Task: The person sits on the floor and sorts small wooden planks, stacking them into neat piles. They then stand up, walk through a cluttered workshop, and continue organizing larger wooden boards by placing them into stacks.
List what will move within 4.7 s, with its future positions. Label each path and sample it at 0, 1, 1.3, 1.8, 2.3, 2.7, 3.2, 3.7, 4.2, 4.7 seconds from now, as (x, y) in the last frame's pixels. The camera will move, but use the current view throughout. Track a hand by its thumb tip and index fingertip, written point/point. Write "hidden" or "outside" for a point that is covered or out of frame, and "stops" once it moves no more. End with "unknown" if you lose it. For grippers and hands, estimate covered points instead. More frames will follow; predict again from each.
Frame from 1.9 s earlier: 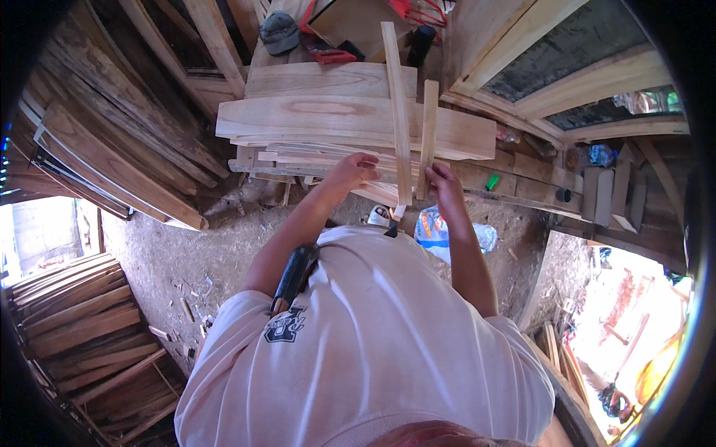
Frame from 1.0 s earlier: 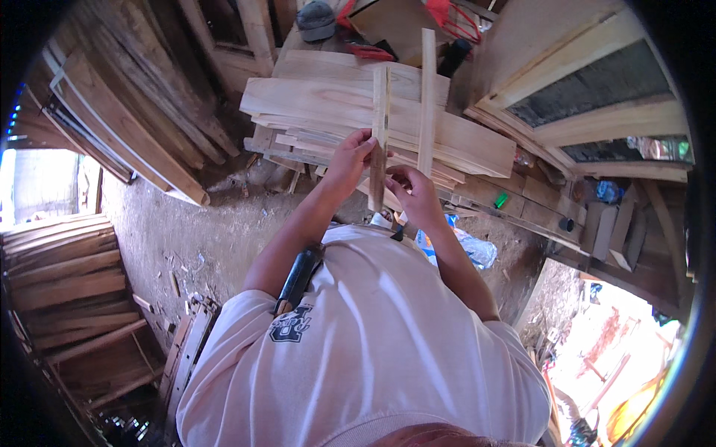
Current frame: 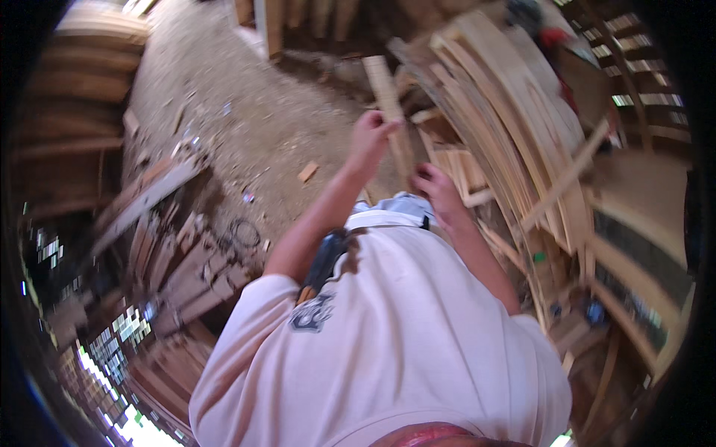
short wooden strip: (392, 121) (450, 163) (455, 159) (454, 154) (453, 155) (453, 155) (453, 155) (453, 155) hidden hidden
long wooden strip: (567, 177) (567, 177) (567, 177) (567, 177) (567, 177) (567, 177) (569, 175) (565, 163) (493, 109) (340, 266)
hand saw with black handle: (321, 267) (291, 304) (303, 274) (288, 278) (276, 280) (267, 216) (273, 206) (310, 219) (338, 250) (336, 251)
left hand: (401, 123)/(397, 122) (336, 241)/(318, 225) (328, 235)/(316, 218) (323, 229)/(314, 211) (334, 239)/(327, 219) (361, 168)/(362, 169) (378, 165)/(374, 168) (421, 172)/(416, 174) (438, 204)/(432, 203) (429, 180)/(424, 180)
right hand: (413, 180)/(412, 171) (440, 177)/(442, 178) (443, 169)/(445, 169) (439, 162)/(440, 162) (396, 218)/(400, 218) (370, 193)/(378, 183) (512, 201)/(524, 207) (529, 189)/(537, 193) (475, 210)/(479, 188) (403, 267)/(384, 241)

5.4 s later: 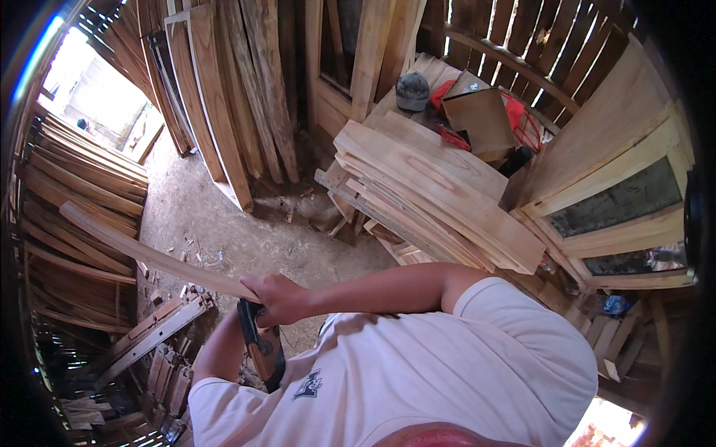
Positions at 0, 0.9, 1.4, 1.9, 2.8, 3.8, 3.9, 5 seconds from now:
long wooden strip: (160, 260) (262, 144) (314, 136) (308, 136) (308, 181) (341, 212) (335, 217) (301, 285)
hand saw with black handle: (261, 344) (292, 276) (341, 245) (332, 248) (336, 258) (351, 281) (348, 282) (322, 281)
left hand: (269, 272)/(274, 274) (148, 252)/(155, 248) (241, 429)/(236, 396) (226, 409)/(209, 378) (156, 335)/(126, 301) (343, 285)/(345, 272) (342, 279)/(343, 272) (303, 281)/(318, 281)
right hand: (258, 320)/(249, 292) (307, 219)/(307, 203) (363, 207)/(366, 186) (356, 215)/(361, 191) (363, 237)/(363, 224) (377, 261)/(389, 258) (381, 262)/(387, 255) (447, 251)/(457, 229)

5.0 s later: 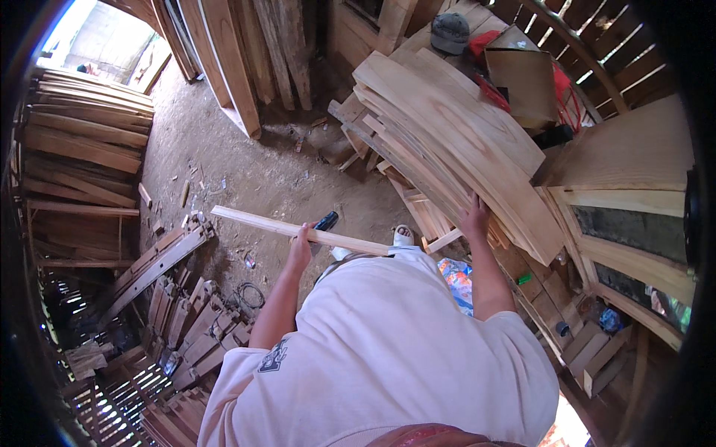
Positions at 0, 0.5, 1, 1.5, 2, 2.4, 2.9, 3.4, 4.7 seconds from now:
long wooden strip: (300, 231) (301, 239) (308, 234) (310, 236) (314, 239) (315, 240) (318, 240) (321, 244) (268, 246)
hand saw with black handle: (324, 225) (323, 229) (331, 226) (334, 229) (336, 231) (336, 232) (339, 233) (343, 237) (287, 237)
thin pale wooden slat: (420, 179) (420, 179) (420, 179) (420, 179) (425, 173) (425, 175) (426, 177) (421, 176) (402, 177)
left hand: (304, 224)/(320, 224) (301, 230)/(315, 230) (308, 225)/(322, 229) (311, 228)/(322, 232) (317, 230)/(326, 234) (315, 232)/(325, 236) (318, 233)/(329, 235) (322, 235)/(334, 238) (272, 241)/(287, 242)
right hand: (462, 210)/(476, 189) (460, 211)/(473, 192) (455, 210)/(467, 196) (454, 202)/(466, 190) (450, 207)/(462, 192) (447, 211)/(460, 194) (446, 212)/(458, 196) (447, 215)/(459, 195) (441, 220)/(449, 203)

